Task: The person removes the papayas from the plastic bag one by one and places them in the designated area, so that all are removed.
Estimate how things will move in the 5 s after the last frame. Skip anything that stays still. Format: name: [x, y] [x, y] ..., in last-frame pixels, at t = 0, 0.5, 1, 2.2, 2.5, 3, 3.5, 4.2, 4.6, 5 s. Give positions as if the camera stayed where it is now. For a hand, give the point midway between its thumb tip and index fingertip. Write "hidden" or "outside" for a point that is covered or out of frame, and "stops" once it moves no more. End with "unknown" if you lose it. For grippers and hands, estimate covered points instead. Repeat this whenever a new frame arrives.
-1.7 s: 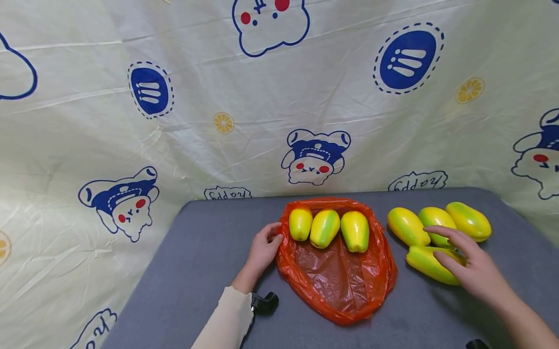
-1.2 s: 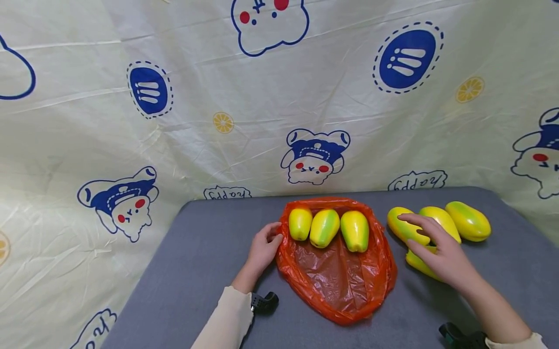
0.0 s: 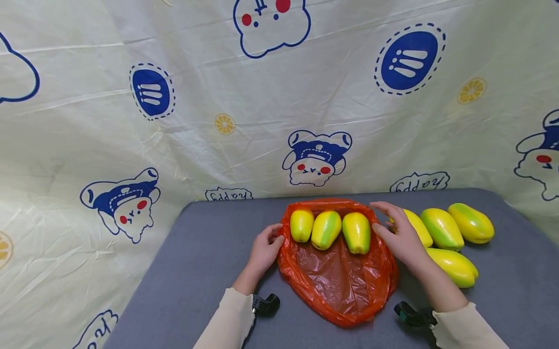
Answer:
left hand: [293, 229] [293, 229] [293, 230] [294, 229] [294, 229] [293, 226] [295, 219] [310, 216] [315, 216] [317, 215]
right hand: [380, 213] [378, 210] [377, 214] [377, 223] stops

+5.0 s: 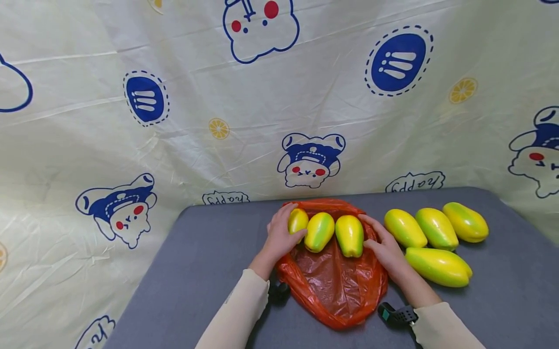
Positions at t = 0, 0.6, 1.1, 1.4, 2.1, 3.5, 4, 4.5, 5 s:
small yellow papaya: [297, 225] [297, 224] [297, 225] [298, 226] [298, 226] [295, 221] [294, 221] [290, 221] [286, 218]
left hand: [312, 216] [312, 221] [313, 225] [312, 224] [311, 224] [308, 218] [306, 218] [303, 219] [299, 215]

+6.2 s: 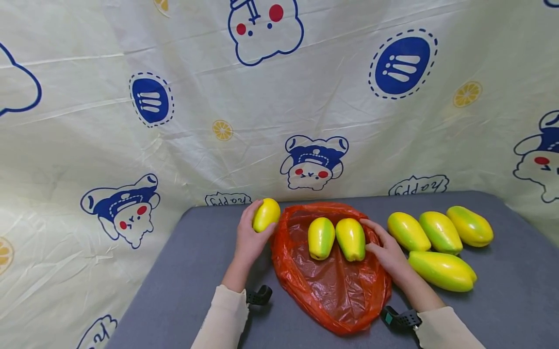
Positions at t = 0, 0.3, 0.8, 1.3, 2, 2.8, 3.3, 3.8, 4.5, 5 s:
small yellow papaya: [266, 216] [258, 217] [253, 221] [255, 227] [255, 228] [257, 230] [257, 231] [259, 233] stops
left hand: [280, 210] [272, 211] [266, 215] [267, 220] [268, 223] [269, 223] [269, 222] [270, 221] [273, 214] [278, 211]

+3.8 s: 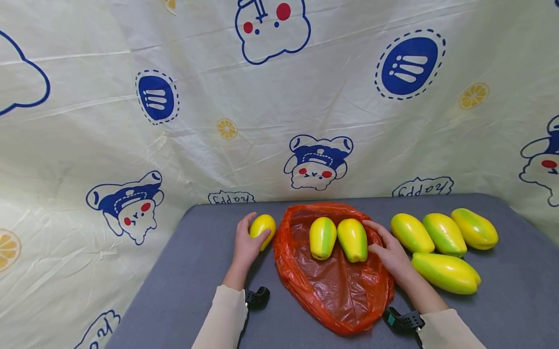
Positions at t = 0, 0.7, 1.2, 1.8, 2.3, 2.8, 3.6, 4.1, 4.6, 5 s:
left hand: [273, 220] [276, 213] [281, 210] [291, 212] [303, 218] [313, 224] [320, 228] [323, 229] [328, 230] [330, 232]

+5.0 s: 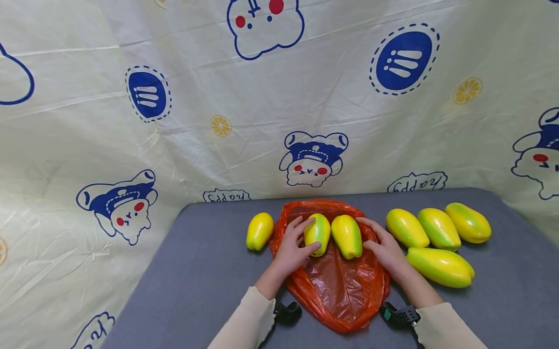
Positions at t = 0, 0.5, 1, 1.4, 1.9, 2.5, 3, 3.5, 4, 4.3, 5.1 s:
yellow papaya with green stripe: [317, 235] [317, 235] [316, 235] [316, 235] [316, 235] [314, 233] [310, 228] [307, 224] [304, 221] [299, 217] [289, 210]
left hand: [326, 228] [329, 231] [328, 232] [328, 233] [328, 232] [327, 230] [324, 226] [320, 221] [316, 217] [311, 214] [302, 210]

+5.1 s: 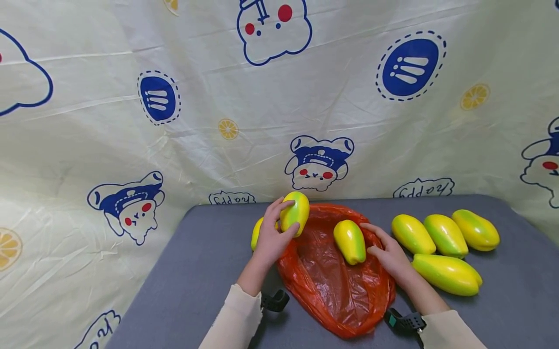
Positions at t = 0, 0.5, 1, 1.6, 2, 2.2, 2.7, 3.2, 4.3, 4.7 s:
yellow papaya with green stripe: [294, 213] [286, 211] [277, 209] [262, 207] [258, 208] [257, 209] [250, 210] [245, 213] [243, 221] [242, 223]
left hand: [307, 213] [298, 210] [290, 207] [275, 205] [271, 205] [270, 205] [263, 206] [258, 208] [255, 215] [255, 218]

